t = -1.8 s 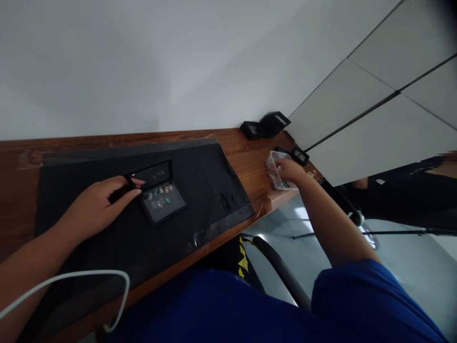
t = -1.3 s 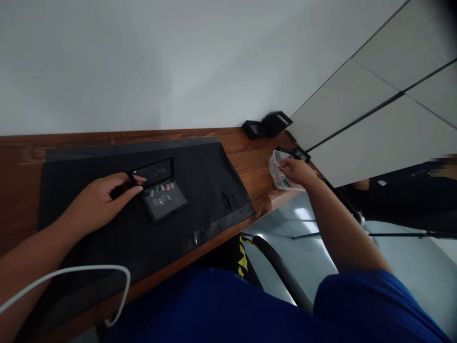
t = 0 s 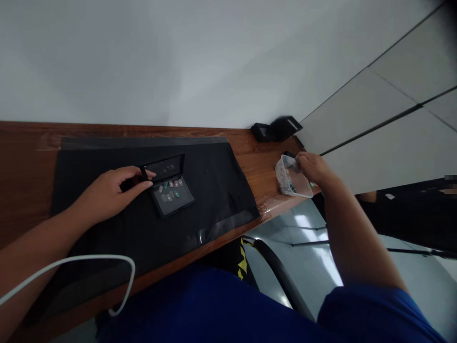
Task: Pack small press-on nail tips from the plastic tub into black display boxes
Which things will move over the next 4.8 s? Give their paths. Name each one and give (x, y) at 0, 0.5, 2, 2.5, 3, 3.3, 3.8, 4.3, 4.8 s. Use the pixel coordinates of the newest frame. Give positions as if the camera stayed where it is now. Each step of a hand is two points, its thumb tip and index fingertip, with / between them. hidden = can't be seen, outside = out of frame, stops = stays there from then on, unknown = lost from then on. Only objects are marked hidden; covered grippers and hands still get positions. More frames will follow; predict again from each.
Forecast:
small teal press-on nail tip: hidden (200, 186) (187, 194) (191, 196) (194, 197) (194, 197) (191, 191) (179, 191) (177, 191)
right hand: (298, 158)/(297, 167) (203, 188)/(199, 186) (189, 192)/(186, 194) (277, 164)/(276, 164) (271, 177)/(268, 171) (194, 202)/(192, 191) (190, 190)/(190, 194) (180, 191)/(180, 192) (178, 199)/(176, 192)

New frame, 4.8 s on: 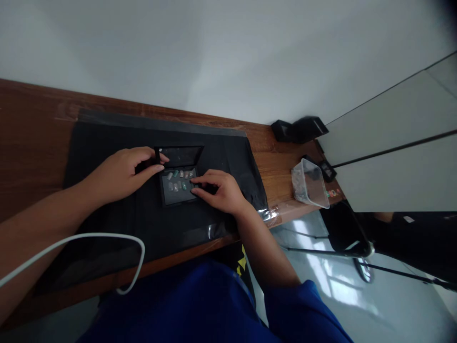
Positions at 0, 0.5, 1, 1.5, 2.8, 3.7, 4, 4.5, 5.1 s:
small teal press-on nail tip: (191, 182) (188, 185) (188, 183) (189, 185) (182, 188) stops
right hand: (190, 190)/(189, 183) (186, 191)/(186, 182) (188, 188)/(184, 181) (185, 191)/(187, 183) (184, 189)/(179, 188) (183, 189)/(181, 186) stops

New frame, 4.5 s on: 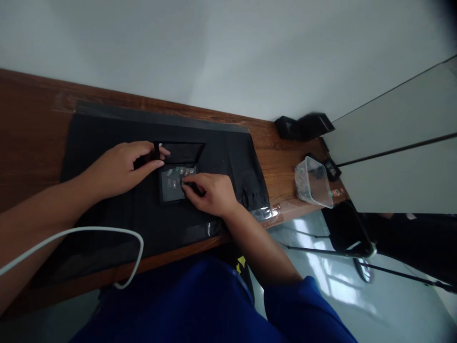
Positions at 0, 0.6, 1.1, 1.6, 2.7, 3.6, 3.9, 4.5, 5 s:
left hand: (162, 162)/(166, 155) (163, 162)/(167, 156) (164, 162)/(167, 156) (163, 162)/(167, 157) (171, 173)/(166, 158) (170, 169)/(166, 159) (170, 168)/(167, 160) stops
right hand: (183, 186)/(181, 181) (182, 188)/(181, 181) (182, 187)/(180, 179) (182, 188)/(179, 177) (185, 189)/(183, 177) (179, 182)/(177, 167) (167, 188)/(175, 167) (165, 196)/(172, 172) (167, 196)/(172, 175)

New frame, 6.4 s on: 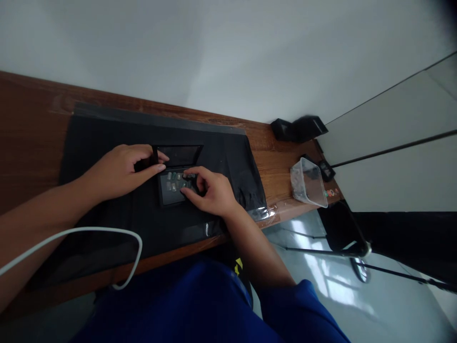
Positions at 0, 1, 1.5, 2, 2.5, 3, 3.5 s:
black display box with clear hinged lid: (177, 177) (179, 176) (179, 177) (179, 180) (170, 187) stops
right hand: (182, 189)/(182, 173) (187, 187)/(190, 181) (200, 170)/(200, 175) (217, 162)/(207, 146) (196, 180)/(193, 174) (184, 219)/(188, 202) (180, 219)/(182, 209)

